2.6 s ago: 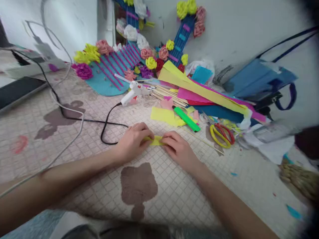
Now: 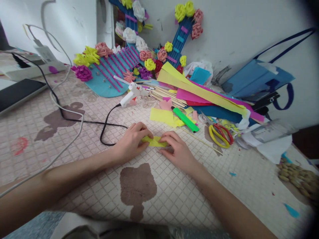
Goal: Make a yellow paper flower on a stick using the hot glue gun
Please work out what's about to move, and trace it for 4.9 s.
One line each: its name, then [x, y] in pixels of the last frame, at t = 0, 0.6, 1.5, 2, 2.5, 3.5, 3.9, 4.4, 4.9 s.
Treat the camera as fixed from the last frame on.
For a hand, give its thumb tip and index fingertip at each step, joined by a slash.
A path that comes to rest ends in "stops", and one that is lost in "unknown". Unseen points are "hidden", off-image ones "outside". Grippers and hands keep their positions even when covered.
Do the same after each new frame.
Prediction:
pleated yellow paper strip: [156, 141] [156, 139] [155, 139] [153, 137] [156, 139] [157, 139] [157, 135] [161, 137] [173, 112]
left hand: [147, 141]/[154, 139] [149, 138]/[149, 140] [148, 135]/[148, 137] [153, 138]/[152, 134] [155, 138]/[154, 140] [156, 138]/[157, 140] [151, 129]/[153, 134] [156, 136]/[156, 136] [163, 113]/[161, 117]
right hand: [161, 150]/[159, 145] [165, 140]/[164, 142] [164, 137]/[164, 139] [163, 137]/[164, 138] [155, 143]/[156, 140] [159, 141]/[159, 143] [164, 137]/[164, 141] [167, 137]/[164, 140] [191, 127]/[195, 119]

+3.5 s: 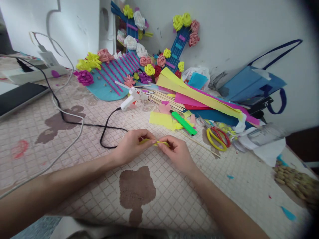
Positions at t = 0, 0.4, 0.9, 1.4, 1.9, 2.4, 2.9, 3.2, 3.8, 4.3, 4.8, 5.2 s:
pleated yellow paper strip: [156, 143] [156, 138] [160, 140] [171, 116] [189, 123] [185, 125] [178, 126] stops
yellow paper square: [159, 119] [159, 119] [159, 119] [159, 119] [159, 119] [159, 119] [168, 120] [166, 119] [162, 136] [162, 137] [159, 139] [158, 141]
green utility knife: [184, 123] [184, 123] [184, 123] [186, 123] [186, 124] [191, 122] [186, 124] [184, 120] [186, 125] stops
left hand: [156, 141]/[156, 143] [150, 132]/[153, 137] [155, 140]/[155, 139] [162, 117]/[160, 121] [182, 123]/[181, 127] [180, 122]/[178, 127] [158, 119]/[160, 117] [156, 121]/[157, 122] [149, 138]/[156, 132] [150, 141]/[155, 143] [147, 145]/[151, 148] [148, 148]/[150, 152]
right hand: [159, 144]/[158, 147] [163, 141]/[163, 144] [166, 140]/[163, 143] [190, 131]/[193, 122] [190, 131]/[191, 124] [198, 128]/[202, 126] [191, 130]/[191, 129] [183, 134]/[181, 133] [171, 144]/[167, 145] [168, 148]/[164, 148] [168, 152]/[163, 150] [167, 153]/[165, 155]

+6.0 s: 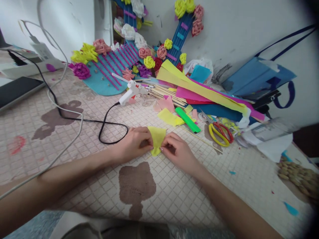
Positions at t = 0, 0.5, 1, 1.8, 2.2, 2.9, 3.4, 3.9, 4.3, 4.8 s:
left hand: [152, 146]/[151, 147] [150, 145]/[150, 147] [150, 144]/[151, 146] [150, 144]/[151, 146] [151, 145]/[151, 145] [151, 152]/[152, 146] [153, 154]/[152, 146] [147, 141]/[148, 139] [152, 150]/[153, 144] [151, 146]/[151, 146]
right hand: [164, 148]/[163, 151] [162, 148]/[162, 150] [161, 147]/[161, 149] [161, 147]/[161, 149] [162, 147]/[160, 147] [158, 154]/[159, 149] [154, 152]/[158, 148] [154, 153]/[159, 148] [155, 152]/[159, 145] [161, 148]/[161, 149]

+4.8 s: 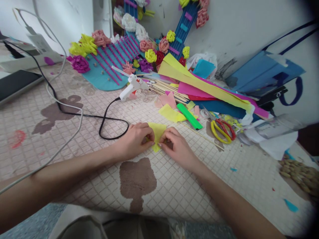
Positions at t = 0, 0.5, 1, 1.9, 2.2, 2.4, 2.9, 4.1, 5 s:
left hand: [152, 142]/[152, 142] [151, 141]/[152, 141] [153, 141]/[153, 143] [153, 144]/[155, 138] [152, 140]/[153, 140] [152, 140]/[153, 141] [152, 140]/[153, 141] [151, 138]/[151, 137] [157, 147]/[154, 142]
right hand: [162, 144]/[162, 145] [161, 144]/[162, 144] [161, 144]/[160, 144] [162, 144]/[161, 141] [162, 143]/[161, 144] [162, 143]/[161, 144] [162, 144]/[159, 144] [155, 148]/[159, 143] [163, 144]/[162, 142]

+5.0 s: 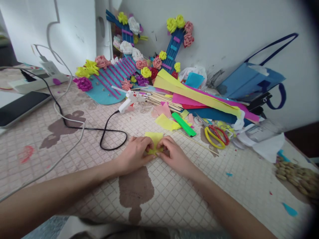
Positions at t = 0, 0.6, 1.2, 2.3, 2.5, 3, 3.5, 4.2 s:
yellow paper square: [155, 141] [154, 143] [155, 147] [151, 153] [155, 138] [154, 140] [152, 144] [152, 149]
left hand: [154, 156]/[151, 150] [153, 157]/[151, 151] [153, 157]/[152, 148] [149, 142]/[148, 143] [141, 131]/[143, 126] [144, 153]/[150, 143] [144, 150]/[146, 152] [144, 151]/[145, 154]
right hand: [160, 153]/[158, 150] [167, 143]/[164, 140] [153, 136]/[151, 132] [159, 153]/[153, 146] [167, 140]/[159, 137] [164, 150]/[158, 143] [161, 153]/[158, 153] [163, 157]/[159, 158]

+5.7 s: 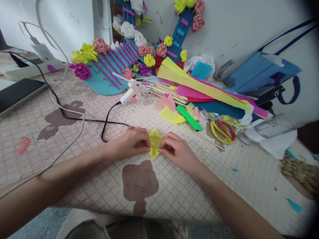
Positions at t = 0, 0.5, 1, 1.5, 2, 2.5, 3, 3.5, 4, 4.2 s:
left hand: [149, 148]/[147, 150] [148, 148]/[147, 148] [147, 155]/[148, 156] [147, 146]/[147, 148] [148, 146]/[145, 148] [148, 146]/[145, 147] [148, 146]/[146, 147] [148, 146]/[146, 147] stops

